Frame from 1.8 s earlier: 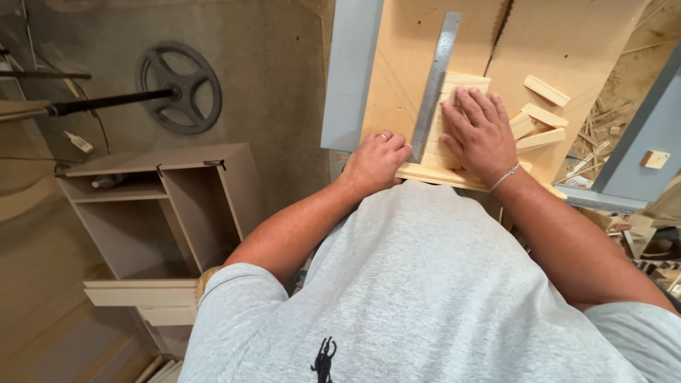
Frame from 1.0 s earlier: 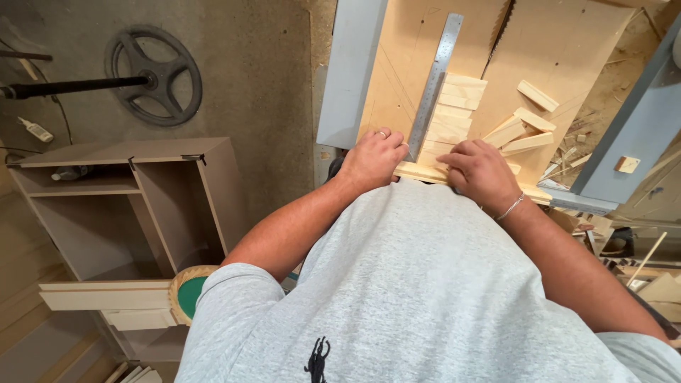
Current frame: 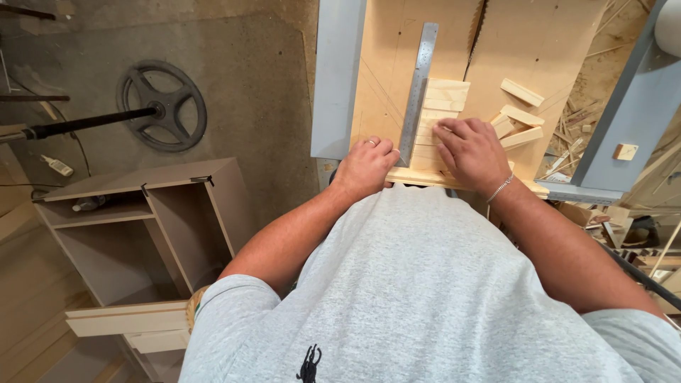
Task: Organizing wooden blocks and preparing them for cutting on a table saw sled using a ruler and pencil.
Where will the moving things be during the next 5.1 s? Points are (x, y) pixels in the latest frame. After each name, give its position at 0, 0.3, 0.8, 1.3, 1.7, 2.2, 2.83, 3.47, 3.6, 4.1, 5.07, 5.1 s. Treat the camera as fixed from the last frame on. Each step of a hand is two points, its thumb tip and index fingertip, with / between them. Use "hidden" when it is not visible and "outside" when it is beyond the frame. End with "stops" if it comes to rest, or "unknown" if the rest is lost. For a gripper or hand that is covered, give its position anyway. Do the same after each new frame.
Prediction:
right hand: (439, 149)/(434, 130) (440, 142)/(434, 127) (442, 122)/(439, 109) (437, 117)/(440, 74) (422, 132)/(441, 74) (419, 137)/(437, 95) (443, 137)/(444, 108) (464, 129)/(467, 89) (453, 123)/(453, 88) (433, 145)/(440, 99) stops

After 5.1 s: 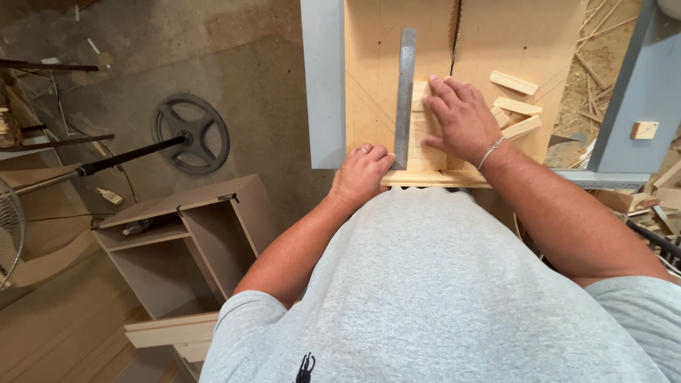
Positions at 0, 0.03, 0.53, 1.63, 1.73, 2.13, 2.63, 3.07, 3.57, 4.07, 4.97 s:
metal try square ruler: (404, 99) (404, 100) (401, 101) (408, 75) (408, 74) (406, 72) (407, 105) (403, 104) stops
red pencil: outside outside outside outside outside outside outside outside hidden hidden (424, 87)
row of wide wooden blocks: (424, 128) (423, 128) (423, 127) (434, 130) (437, 130) (434, 129) stops
left hand: (384, 187)/(391, 160) (384, 187)/(391, 160) (390, 182)/(390, 155) (421, 133)/(429, 102) (420, 133)/(429, 100) (420, 134)/(427, 101) (386, 124)/(378, 107) (393, 191)/(381, 160) (378, 187)/(380, 163) (380, 187)/(382, 162) (371, 171)/(386, 159)
right hand: (425, 144)/(427, 103) (426, 145)/(427, 103) (432, 146)/(427, 103) (444, 157)/(447, 137) (464, 154)/(469, 138) (499, 167)/(511, 112) (569, 145)/(580, 132) (457, 63)/(464, 27) unknown

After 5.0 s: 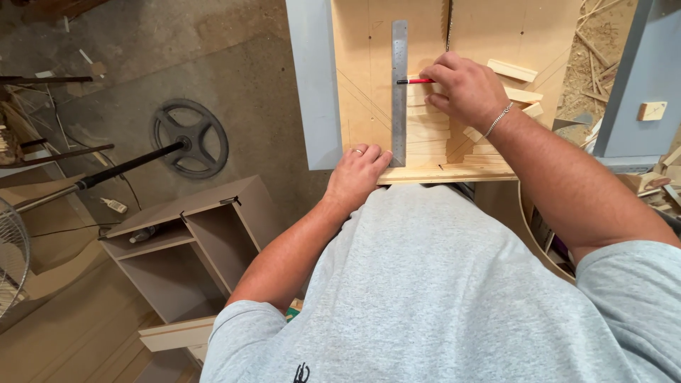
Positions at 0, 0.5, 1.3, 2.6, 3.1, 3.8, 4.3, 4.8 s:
red pencil: (419, 81) (420, 80) (421, 81) outside outside outside stops
right hand: (432, 97)/(426, 77) (433, 98)/(426, 76) (435, 98)/(427, 77) (395, 6)/(397, 8) (393, 6)/(397, 7) (395, 2)/(398, 5) (397, 7)/(400, 8) (398, 10)/(400, 13)

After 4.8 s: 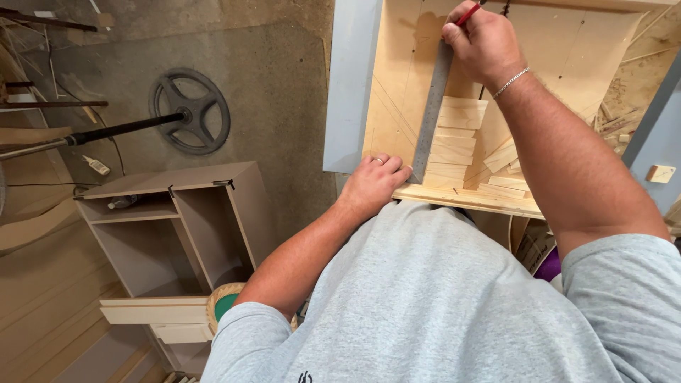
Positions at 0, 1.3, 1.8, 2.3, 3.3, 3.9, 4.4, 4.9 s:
metal try square ruler: (431, 112) (403, 111) (403, 111) (403, 112) (404, 109) (420, 112) (425, 113) (426, 113)
red pencil: (467, 15) (473, 74) (464, 70) (493, 67) (501, 166) (495, 170) stops
left hand: (390, 185)/(405, 173) (377, 190)/(368, 176) (375, 189)/(367, 176) (375, 191)/(366, 177) (380, 192)/(382, 170) (388, 195)/(397, 171) (388, 197)/(402, 172) (387, 199)/(404, 172)
right hand: (449, 29)/(450, 32) (458, 67)/(457, 59) (450, 69)/(449, 60) (478, 58)/(483, 62) (494, 172)/(495, 169) (487, 172)/(488, 170) stops

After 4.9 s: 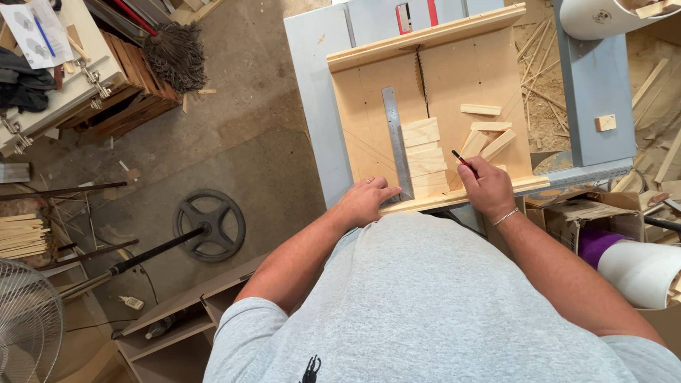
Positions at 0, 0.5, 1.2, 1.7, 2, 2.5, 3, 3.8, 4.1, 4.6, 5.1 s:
red pencil: (465, 163) (475, 160) (622, 88) outside hidden hidden hidden hidden hidden hidden hidden
small pine block: (481, 110) (481, 110) (481, 110) (481, 110) (481, 110) (481, 110) (481, 110) (481, 110) (498, 114) (502, 124) (501, 129)
small pine block: (491, 127) (491, 127) (491, 127) (491, 127) (491, 127) (491, 127) (492, 127) (495, 124) (497, 125) (501, 135) (500, 142)
small pine block: (473, 145) (473, 145) (473, 145) (473, 145) (473, 145) (473, 145) (480, 138) (490, 103) (502, 102) (503, 116) (503, 121)
small pine block: (497, 145) (497, 145) (497, 145) (497, 145) (497, 145) (497, 145) (500, 147) (500, 133) (504, 132) (507, 149) (501, 156)
left hand: (391, 219)/(397, 193) (392, 222)/(395, 194) (403, 207)/(399, 188) (400, 193)/(397, 184) (396, 190)/(392, 181) (403, 183)/(395, 181) (482, 150)/(468, 132) (491, 118)/(483, 99) (499, 113)/(501, 95) (504, 129)/(504, 114) (503, 137)/(502, 120)
right hand: (460, 166)/(462, 166) (467, 162)/(467, 169) (615, 83)/(622, 77) outside outside (504, 137)/(494, 104) (513, 150)/(512, 139) (512, 143)/(518, 133) (517, 143)/(529, 121) (522, 154)/(533, 143) (531, 151)/(536, 142)

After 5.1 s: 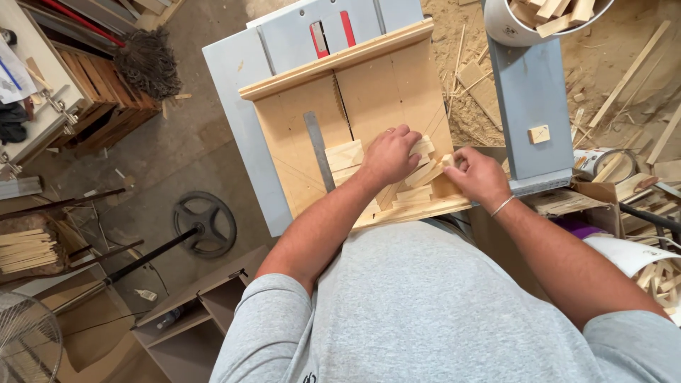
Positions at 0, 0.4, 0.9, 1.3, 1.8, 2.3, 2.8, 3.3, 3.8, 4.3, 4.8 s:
metal try square ruler: (322, 161) (322, 161) (322, 161) (322, 161) (319, 170) (312, 176) (310, 142) (309, 145) (308, 150) (309, 160) (309, 156)
row of wide wooden blocks: (346, 161) (346, 161) (346, 161) (346, 161) (346, 161) (346, 161) (354, 177) (354, 179) (352, 183) stops
small pine block: (424, 146) (426, 149) (408, 156) stops
small pine block: (424, 159) (428, 156) (411, 164) (410, 167) stops
small pine block: (422, 139) (427, 143) (406, 153) (408, 152) stops
left hand: (418, 158)/(419, 140) (418, 151)/(421, 146) (351, 149)/(354, 140) (308, 204)/(302, 194) (327, 244)/(319, 221) (327, 208)/(314, 184) (348, 180)/(340, 157) (347, 183)/(341, 166) (348, 214)/(342, 167) stops
right hand: (446, 171)/(455, 160) (419, 187)/(428, 177) (409, 188)/(412, 150) (389, 194)/(390, 163) (343, 213)/(350, 185) (344, 241)/(349, 211) (350, 232)/(350, 215) (353, 231)/(353, 214) (352, 232)/(353, 216) (355, 232)/(353, 216) (351, 239)/(356, 218)

